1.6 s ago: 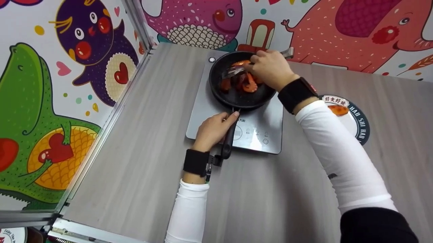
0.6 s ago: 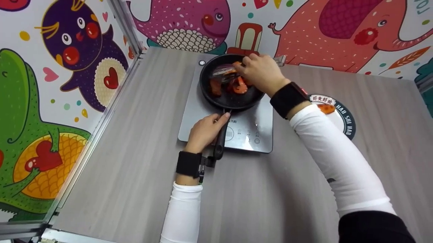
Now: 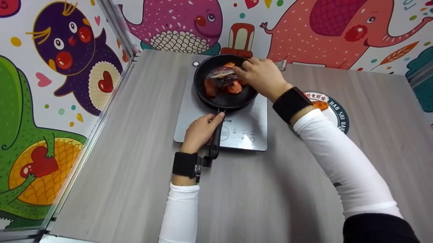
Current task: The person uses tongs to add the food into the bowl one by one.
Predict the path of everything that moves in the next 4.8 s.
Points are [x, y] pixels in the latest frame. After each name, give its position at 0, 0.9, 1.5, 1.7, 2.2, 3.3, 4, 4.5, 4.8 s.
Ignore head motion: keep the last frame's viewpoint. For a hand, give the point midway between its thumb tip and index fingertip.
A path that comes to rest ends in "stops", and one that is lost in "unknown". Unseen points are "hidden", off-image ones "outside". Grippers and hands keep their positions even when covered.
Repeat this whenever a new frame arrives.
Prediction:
metal tongs: [245, 70] [257, 84] [261, 93] [264, 97] [274, 108] [311, 143] [342, 147] [346, 139] [344, 133]
right hand: [239, 75] [254, 83] [262, 95] [264, 100] [272, 112] [310, 145] [337, 147] [340, 135] [338, 131]

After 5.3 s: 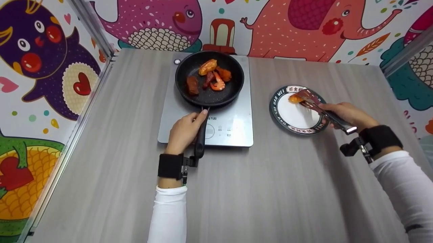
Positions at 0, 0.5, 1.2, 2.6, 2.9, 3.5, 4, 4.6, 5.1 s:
metal tongs: [325, 112] [315, 101] [309, 109] [315, 108] [306, 100] [265, 96] [246, 87] [238, 89] [235, 86]
orange chicken wing: [298, 98] [294, 98] [294, 97] [296, 88] [284, 76] [235, 75] [212, 81] [209, 95] [208, 96]
right hand: [318, 114] [308, 106] [305, 114] [308, 108] [299, 101] [259, 99] [248, 94] [239, 93] [237, 90]

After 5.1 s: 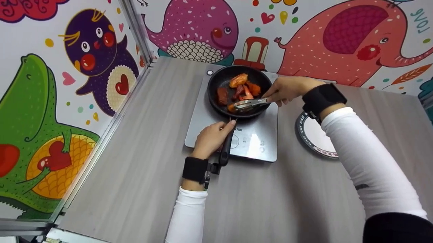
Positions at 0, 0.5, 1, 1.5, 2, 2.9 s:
metal tongs: [265, 101] [268, 101] [275, 100] [301, 145] [304, 156] hidden
right hand: [266, 105] [269, 105] [278, 104] [298, 139] [306, 157] unknown

